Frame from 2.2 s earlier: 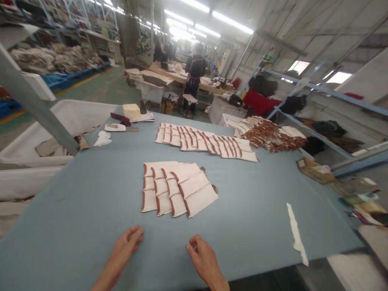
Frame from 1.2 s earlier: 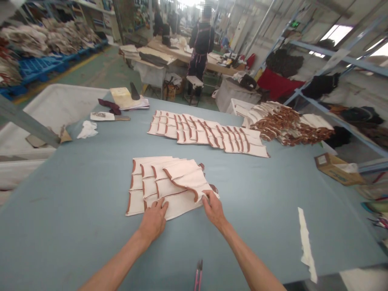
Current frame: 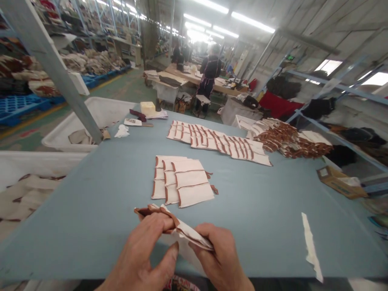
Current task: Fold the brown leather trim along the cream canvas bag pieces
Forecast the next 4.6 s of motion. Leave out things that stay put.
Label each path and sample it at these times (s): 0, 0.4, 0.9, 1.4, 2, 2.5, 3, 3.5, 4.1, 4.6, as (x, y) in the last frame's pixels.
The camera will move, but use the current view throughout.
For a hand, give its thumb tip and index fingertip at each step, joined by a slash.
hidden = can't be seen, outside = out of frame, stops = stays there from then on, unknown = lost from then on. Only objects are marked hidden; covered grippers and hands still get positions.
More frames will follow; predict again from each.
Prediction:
cream canvas bag with brown trim: (177, 230) (167, 252) (169, 260) (174, 259) (170, 260) (170, 264) (165, 253) (176, 279) (208, 288) (197, 289)
left hand: (169, 243)/(176, 238) (166, 247)/(164, 265) (169, 260)/(164, 283) (180, 273)/(171, 282) (174, 257)/(170, 278) (177, 257)/(175, 277) (174, 261)/(168, 288) (181, 279)/outside (205, 273)/outside (187, 268)/outside
right hand: (190, 238)/(191, 245) (175, 265)/(180, 257) (172, 259)/(183, 264) (189, 267)/(190, 283) (181, 266)/(184, 274) (181, 269)/(183, 267) (173, 281)/(175, 276) (190, 272)/(184, 277) (214, 262)/(211, 282) (203, 257)/(198, 271)

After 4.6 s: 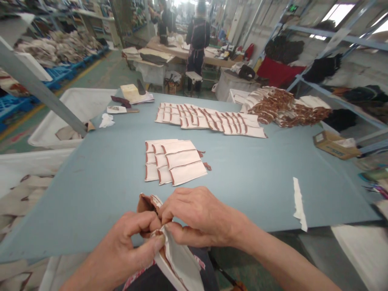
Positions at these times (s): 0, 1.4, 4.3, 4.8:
cream canvas bag with brown trim: (171, 247) (158, 234) hidden hidden
layered bunch of white tape strips: (299, 204) (299, 204) (299, 204) (288, 194)
right hand: (172, 220)/(166, 232) (162, 220)/(175, 229) (309, 211)/(312, 212) (288, 193)/(292, 192)

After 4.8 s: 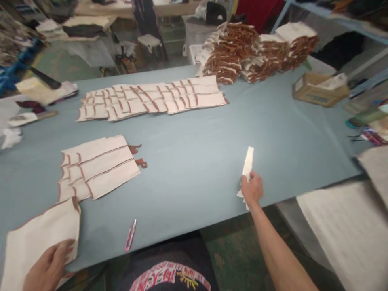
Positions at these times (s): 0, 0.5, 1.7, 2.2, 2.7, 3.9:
layered bunch of white tape strips: (247, 174) (182, 191) (172, 193) (171, 192) (167, 193) (167, 192)
right hand: (244, 173)/(249, 171) (188, 188)/(190, 185) (175, 229)/(176, 227) (181, 212)/(183, 210) (175, 221)/(178, 222) (181, 177)/(180, 178)

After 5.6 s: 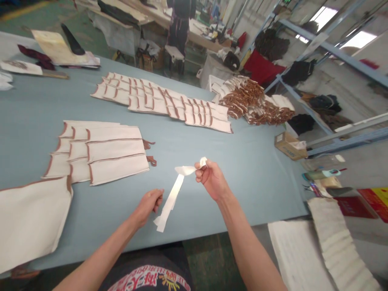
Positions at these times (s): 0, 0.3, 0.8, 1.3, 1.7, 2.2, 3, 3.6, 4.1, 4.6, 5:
long white tape strip: (186, 171) (161, 196) (53, 274) (47, 284) (66, 266) (80, 263) (71, 245) (87, 259) (94, 259) (100, 240) (115, 226)
medium white tape strip: (201, 163) (162, 189) (78, 255) hidden hidden hidden hidden (116, 229) (124, 232) (130, 227) (154, 187)
left hand: (167, 190)/(167, 191) (153, 197)/(160, 180) (93, 246)/(81, 266) (89, 237)/(95, 213) (74, 240)/(89, 264) (100, 240)/(95, 262) (92, 239)/(88, 257) (103, 254)/(95, 275) (104, 256)/(126, 252) (124, 229)/(120, 254) (125, 229)/(113, 252)
right hand: (203, 160)/(201, 165) (175, 181)/(169, 191) (104, 230)/(118, 239) (49, 265)/(84, 270) (111, 239)/(108, 254) (116, 235)/(121, 249) (104, 245)/(101, 225) (128, 221)/(125, 233) (136, 223)/(133, 229) (141, 218)/(138, 226) (178, 167)/(172, 177)

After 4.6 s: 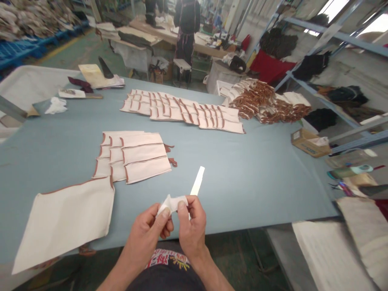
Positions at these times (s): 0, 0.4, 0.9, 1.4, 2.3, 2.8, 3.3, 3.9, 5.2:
long white tape strip: (165, 207) (168, 202) (156, 195) (152, 202) (151, 205) (146, 207) stops
medium white tape strip: (179, 203) (189, 177) (187, 163) (183, 169) (184, 169) stops
left hand: (172, 206)/(168, 228) (168, 210)/(160, 229) (151, 207)/(143, 222) (140, 223)/(137, 228) (139, 228)/(134, 234) (115, 254)/(125, 244) (156, 228)/(156, 234) (182, 221)/(178, 223) (184, 216)/(183, 218)
right hand: (181, 201)/(178, 209) (201, 163)/(197, 173) (198, 151)/(200, 151) (192, 160)/(195, 158) (193, 161)/(197, 159) (195, 162)/(198, 158) (208, 170)/(210, 167) (197, 211)/(198, 208) (189, 221)/(191, 222)

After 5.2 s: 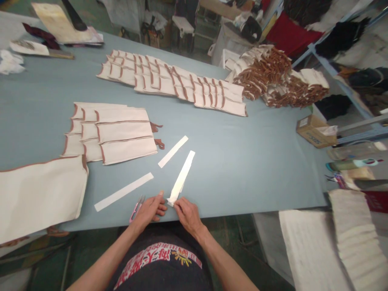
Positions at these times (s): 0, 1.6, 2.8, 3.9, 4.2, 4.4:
layered bunch of white tape strips: (181, 179) (182, 177) (156, 213) (166, 194) (168, 202) (167, 201)
short white tape strip: hidden (187, 186) (199, 160) (201, 154) stops
left hand: (167, 201)/(166, 203) (186, 191)/(185, 190) (158, 210)/(161, 220) (164, 177)/(171, 177) (164, 182)/(172, 182) (167, 184)/(171, 188)
right hand: (172, 207)/(174, 208) (191, 183)/(188, 189) (206, 147)/(210, 147) (186, 208)/(174, 194) (178, 213)/(167, 216) (174, 212)/(170, 219)

